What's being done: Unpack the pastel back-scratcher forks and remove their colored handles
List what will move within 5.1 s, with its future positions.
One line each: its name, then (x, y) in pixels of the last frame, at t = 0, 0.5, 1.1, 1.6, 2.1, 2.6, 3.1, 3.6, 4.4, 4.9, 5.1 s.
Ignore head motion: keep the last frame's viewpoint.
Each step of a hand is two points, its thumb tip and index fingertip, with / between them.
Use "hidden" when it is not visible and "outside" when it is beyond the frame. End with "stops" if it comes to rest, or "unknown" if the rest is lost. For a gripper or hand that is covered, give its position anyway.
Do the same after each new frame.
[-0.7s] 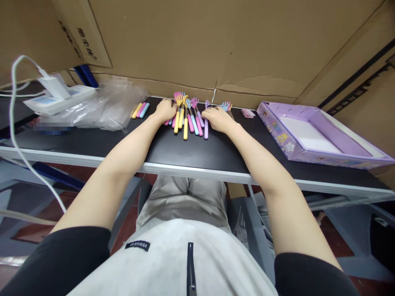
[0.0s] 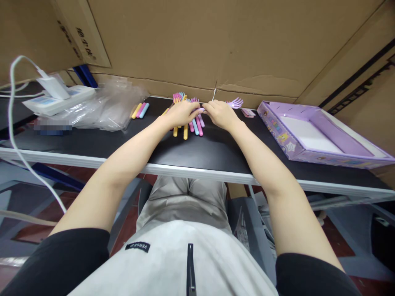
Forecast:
purple back-scratcher with metal shaft: (225, 105) (230, 100) (230, 96) (228, 82) (261, 88) (218, 102) (216, 105) (215, 109) (226, 108) (226, 115) (226, 114)
purple handle: (198, 111) (201, 104) (201, 100) (194, 85) (131, 72) (146, 114) stops
left hand: (202, 111)/(197, 115) (206, 104)/(198, 110) (204, 98)/(197, 106) (195, 85)/(186, 93) (148, 70)/(129, 82) (172, 110)/(156, 107) (196, 117)/(187, 118) (196, 120)/(190, 122) (191, 100)/(189, 107) (194, 117)/(191, 119) (201, 123)/(194, 124)
right hand: (204, 111)/(201, 109) (207, 103)/(208, 107) (207, 98)/(206, 102) (203, 87)/(203, 89) (244, 86)/(248, 89) (209, 105)/(205, 108) (204, 109)/(198, 109) (220, 106)/(214, 108) (224, 111)/(220, 113) (228, 120)/(222, 116) (229, 120)/(222, 116)

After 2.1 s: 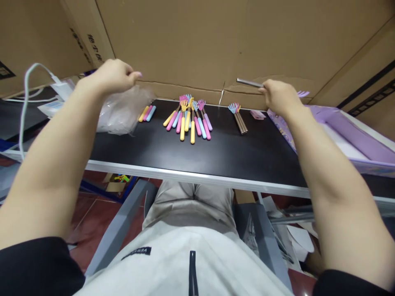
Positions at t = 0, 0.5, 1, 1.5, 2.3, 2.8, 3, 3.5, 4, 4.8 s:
purple back-scratcher with metal shaft: (273, 88) (226, 104) (225, 107) (223, 112) (235, 110) (234, 117) (234, 116) (232, 110) hidden hidden
purple handle: (138, 76) (152, 117) stops
second blue back-scratcher with metal shaft: (196, 111) (196, 111) hidden hidden hidden hidden hidden (198, 110) (203, 109) (243, 85)
second blue handle: (198, 127) (198, 127) (198, 127) (198, 127) (198, 127) (198, 127) (198, 127) (206, 134) (200, 129) (216, 111)
left hand: (155, 73)/(136, 85) (178, 112)/(162, 110) (203, 119)/(193, 121) (203, 123)/(197, 125) (198, 102)/(195, 109) (201, 120)/(197, 122) (208, 126)/(201, 127) (208, 124)/(202, 125) (201, 122)/(199, 124) (216, 112)/(211, 115)
right hand: (254, 87)/(258, 90) (217, 108)/(212, 110) (212, 112)/(206, 111) (228, 108)/(221, 110) (232, 113)/(228, 115) (236, 122)/(229, 118) (237, 123)/(230, 118) (233, 114)/(228, 113) (227, 106)/(222, 107) (212, 88)/(219, 103)

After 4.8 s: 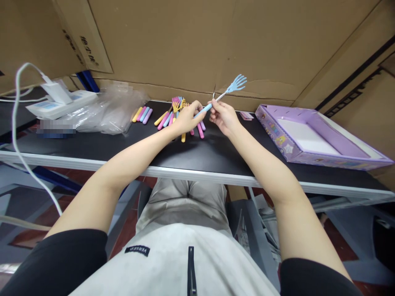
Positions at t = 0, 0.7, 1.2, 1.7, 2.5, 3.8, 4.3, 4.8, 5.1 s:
second blue back-scratcher with metal shaft: (230, 89) (234, 85) (279, 94) (225, 113) hidden (224, 117) stops
second blue handle: (203, 111) (212, 103) (196, 102) (159, 97) hidden (150, 114) stops
second purple back-scratcher with metal shaft: hidden hidden (196, 110) (196, 110) (196, 110) (198, 110) (203, 102) (181, 87) (186, 76)
second purple handle: hidden hidden (202, 123) (202, 123) (202, 123) (205, 119) (210, 113) (200, 109) (193, 107)
left hand: (206, 112)/(202, 116) (212, 105)/(209, 108) (195, 107)/(192, 105) (165, 102)/(156, 95) (171, 102)/(161, 97) (188, 116)/(180, 108) (190, 119)/(185, 112) (201, 104)/(199, 114) (194, 105)/(193, 113)
right hand: (202, 91)/(209, 104) (212, 80)/(219, 98) (275, 90)/(271, 93) (220, 117)/(224, 114) (207, 110)/(211, 108) (206, 125)/(207, 119) (212, 118)/(212, 116) (199, 114)/(197, 110) (194, 118)/(191, 110)

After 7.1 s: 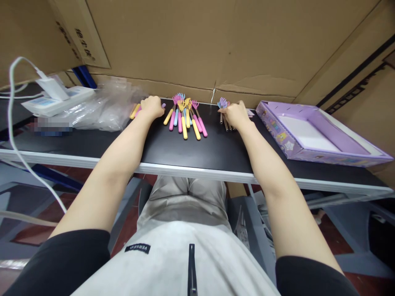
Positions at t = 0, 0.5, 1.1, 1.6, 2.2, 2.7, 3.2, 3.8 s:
second purple handle: (164, 105) (161, 107) (156, 108) (155, 109) stops
yellow back-scratcher with metal shaft: hidden hidden hidden hidden hidden (206, 89) (222, 105) (221, 101)
yellow handle: hidden hidden hidden hidden hidden (194, 104) (201, 107) (193, 101)
left hand: (165, 107)/(159, 105) (164, 110)/(156, 105) (159, 108)/(151, 102) (163, 103)/(159, 96) (191, 118)/(187, 120) (193, 107)/(191, 112) (198, 111)/(198, 109) (191, 100)/(189, 103)
right hand: (223, 111)/(217, 113) (222, 119)/(216, 117) (221, 116)/(214, 113) (216, 116)/(216, 110) (216, 114)/(215, 111) (213, 104)/(209, 89) (207, 107)/(202, 104) (220, 102)/(216, 104)

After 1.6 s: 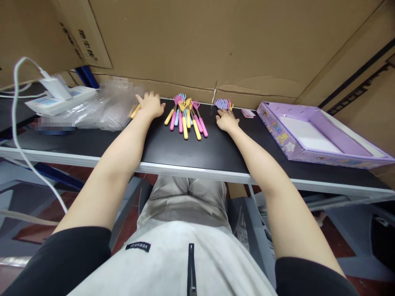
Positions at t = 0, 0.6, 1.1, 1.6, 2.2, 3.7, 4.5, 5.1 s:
yellow back-scratcher with metal shaft: hidden hidden (207, 90) (222, 105) (220, 101) (231, 104) (217, 115) (214, 109)
yellow handle: hidden hidden (195, 105) (202, 108) (194, 102) hidden hidden hidden
left hand: (164, 103)/(160, 96) (192, 118)/(188, 120) (194, 108)/(192, 112) (199, 112)/(199, 110) (192, 101)/(190, 104) (149, 108)/(143, 100) (161, 105)/(149, 97) (159, 108)/(156, 103)
right hand: (217, 116)/(216, 111) (217, 114)/(216, 111) (214, 105)/(210, 90) (208, 108)/(203, 105) (221, 103)/(217, 105) (229, 103)/(225, 105) (222, 114)/(215, 115) (214, 115)/(210, 115)

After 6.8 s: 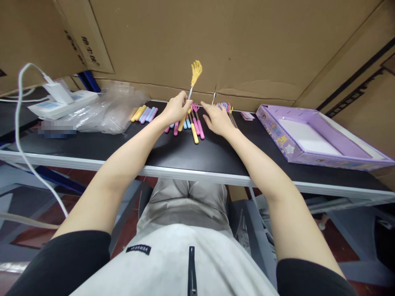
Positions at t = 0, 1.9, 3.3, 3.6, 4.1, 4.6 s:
second yellow back-scratcher with metal shaft: (194, 78) (230, 111) (216, 110) hidden hidden hidden
second yellow handle: (184, 115) (160, 103) hidden hidden hidden hidden
left hand: (191, 102)/(191, 103) (164, 107)/(154, 103) (161, 111)/(160, 109) (172, 116)/(167, 114) (173, 113)/(165, 115) (168, 115)/(166, 114)
right hand: (204, 115)/(199, 102) (223, 109)/(225, 108) (212, 117)/(209, 120) (215, 118)/(209, 117) (215, 116)/(212, 118) (211, 115)/(208, 116)

